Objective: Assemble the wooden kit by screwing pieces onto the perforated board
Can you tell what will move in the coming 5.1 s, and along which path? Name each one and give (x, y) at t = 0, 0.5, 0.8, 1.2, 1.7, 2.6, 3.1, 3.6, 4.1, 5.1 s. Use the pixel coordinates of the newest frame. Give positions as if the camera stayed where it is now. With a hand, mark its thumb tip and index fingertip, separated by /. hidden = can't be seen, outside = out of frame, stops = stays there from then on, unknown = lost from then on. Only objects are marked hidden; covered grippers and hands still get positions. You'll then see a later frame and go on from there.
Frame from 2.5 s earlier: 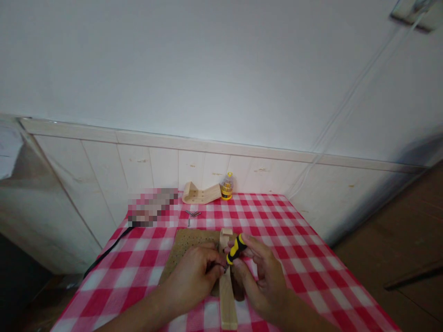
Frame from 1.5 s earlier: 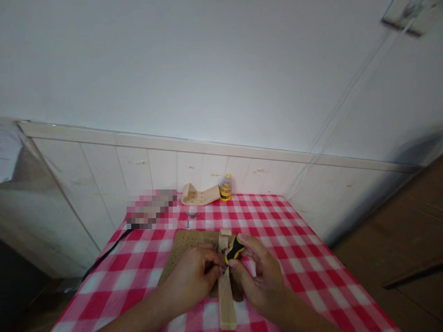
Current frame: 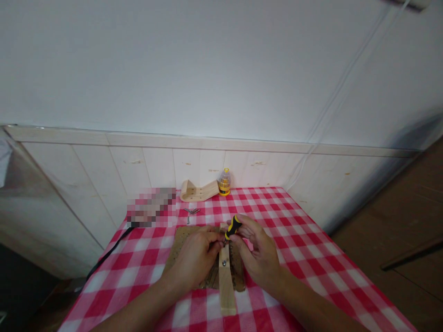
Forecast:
yellow and black screwdriver: (233, 228) (231, 228) (232, 226) (232, 228) (242, 238) (232, 243) (241, 234) (235, 229) (230, 227) (240, 240)
left hand: (220, 240)/(227, 249) (220, 241)/(229, 249) (220, 240)/(228, 250) (220, 241)/(228, 248) (221, 250)/(226, 256) (220, 261)/(227, 270) (218, 246)/(222, 251) (221, 243)/(230, 246) (222, 243)/(229, 252) (220, 255)/(223, 258)
right hand: (235, 236)/(235, 216) (233, 235)/(233, 216) (233, 233)/(235, 214) (233, 235)/(235, 215) (244, 247)/(252, 224) (237, 250)/(236, 229) (242, 241)/(248, 218) (237, 235)/(240, 217) (233, 233)/(231, 213) (240, 250)/(247, 223)

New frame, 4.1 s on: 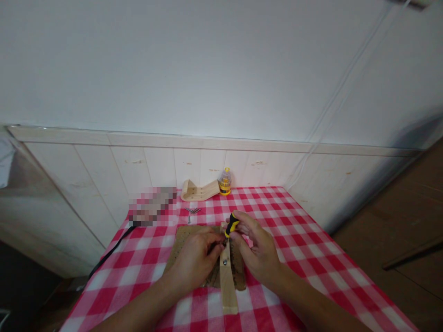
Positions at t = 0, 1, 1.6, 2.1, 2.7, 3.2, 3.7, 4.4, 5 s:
yellow and black screwdriver: (231, 226) (241, 239) (236, 242) (236, 241) (237, 240) (232, 245) (244, 235) (253, 228) (251, 232)
left hand: (223, 242)/(229, 251) (221, 254)/(224, 257) (223, 261)/(230, 268) (223, 259)/(226, 269) (220, 260)/(228, 266) (223, 260)/(229, 267) (223, 260)/(225, 260) (218, 242)/(221, 241) (217, 242)/(218, 243)
right hand: (234, 232)/(231, 213) (240, 249)/(248, 223) (237, 251)/(240, 227) (232, 251)/(242, 228) (236, 249)/(243, 227) (234, 254)/(236, 230) (242, 244)/(250, 218) (252, 233)/(259, 209) (250, 241)/(259, 214)

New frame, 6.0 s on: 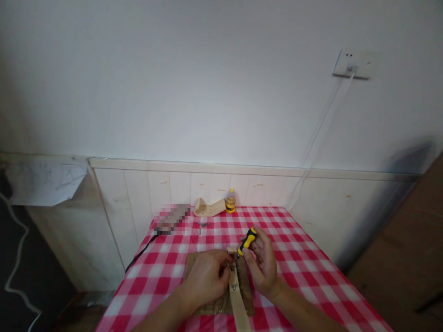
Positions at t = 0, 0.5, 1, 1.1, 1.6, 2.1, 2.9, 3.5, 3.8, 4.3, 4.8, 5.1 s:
yellow and black screwdriver: (247, 242) (251, 232) (243, 242) (243, 242) (242, 246) (240, 248) (241, 248) (240, 251) (239, 254) (236, 256) stops
left hand: (224, 265)/(231, 264) (228, 268)/(235, 270) (228, 268)/(235, 271) (227, 268)/(235, 270) (228, 267)/(233, 273) (228, 267)/(232, 273) (228, 267)/(230, 272) (223, 261)/(228, 260) (224, 277)/(227, 281) (224, 279)/(229, 285) stops
right hand: (248, 248)/(253, 227) (250, 242)/(256, 216) (243, 247)/(247, 224) (243, 247)/(247, 225) (244, 253)/(248, 232) (243, 255)/(244, 234) (241, 252)/(245, 235) (241, 258)/(246, 238) (241, 262)/(244, 240) (241, 264)/(241, 243) (237, 266)/(240, 248) (236, 265)/(240, 248)

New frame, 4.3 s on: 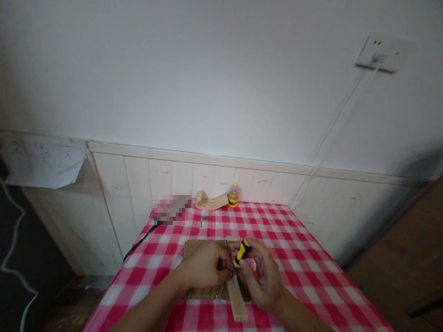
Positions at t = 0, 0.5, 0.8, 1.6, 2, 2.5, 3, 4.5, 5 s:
yellow and black screwdriver: (242, 253) (242, 255) (243, 256) (245, 238) (241, 240) (240, 240) (240, 239) (243, 251) (240, 253)
left hand: (226, 274)/(231, 281) (228, 274)/(232, 280) (228, 273)/(231, 280) (226, 257)/(232, 256) (226, 257)/(233, 257) (226, 257)/(233, 258) (227, 256)/(233, 257) (227, 259)/(233, 256) (227, 260)/(233, 254)
right hand: (245, 261)/(247, 240) (241, 263)/(246, 244) (240, 262)/(246, 244) (243, 242)/(250, 225) (241, 246)/(244, 227) (240, 245)/(242, 227) (239, 245)/(243, 227) (247, 259)/(248, 236) (241, 261)/(244, 240)

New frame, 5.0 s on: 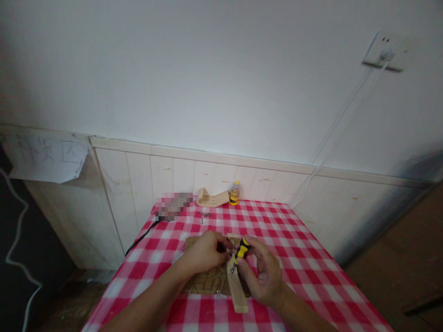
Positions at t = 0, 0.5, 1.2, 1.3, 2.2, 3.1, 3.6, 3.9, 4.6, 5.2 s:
yellow and black screwdriver: (242, 250) (248, 235) (242, 235) (242, 234) (246, 245) (241, 250) (243, 250) (243, 250) (244, 235) (241, 235)
right hand: (242, 258)/(246, 237) (245, 242)/(253, 224) (242, 241)/(245, 222) (241, 241)/(245, 222) (245, 249)/(253, 228) (242, 258)/(246, 237) (240, 256)/(245, 237) (237, 256)/(245, 237) (243, 240)/(248, 222) (240, 241)/(242, 223)

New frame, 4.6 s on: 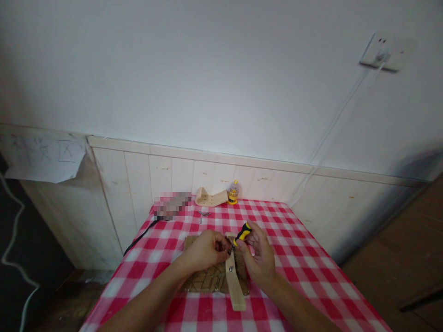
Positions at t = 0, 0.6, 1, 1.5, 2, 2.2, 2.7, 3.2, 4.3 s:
yellow and black screwdriver: (242, 234) (239, 234) (242, 234) (245, 232) (245, 241) (243, 245) (242, 247) (241, 251) (242, 246)
right hand: (241, 239)/(246, 221) (238, 240)/(241, 222) (237, 239)/(242, 222) (242, 238)/(247, 220) (244, 247)/(252, 225) (243, 252)/(249, 229) (242, 255)/(246, 232) (244, 257)/(246, 236) (236, 251)/(242, 232)

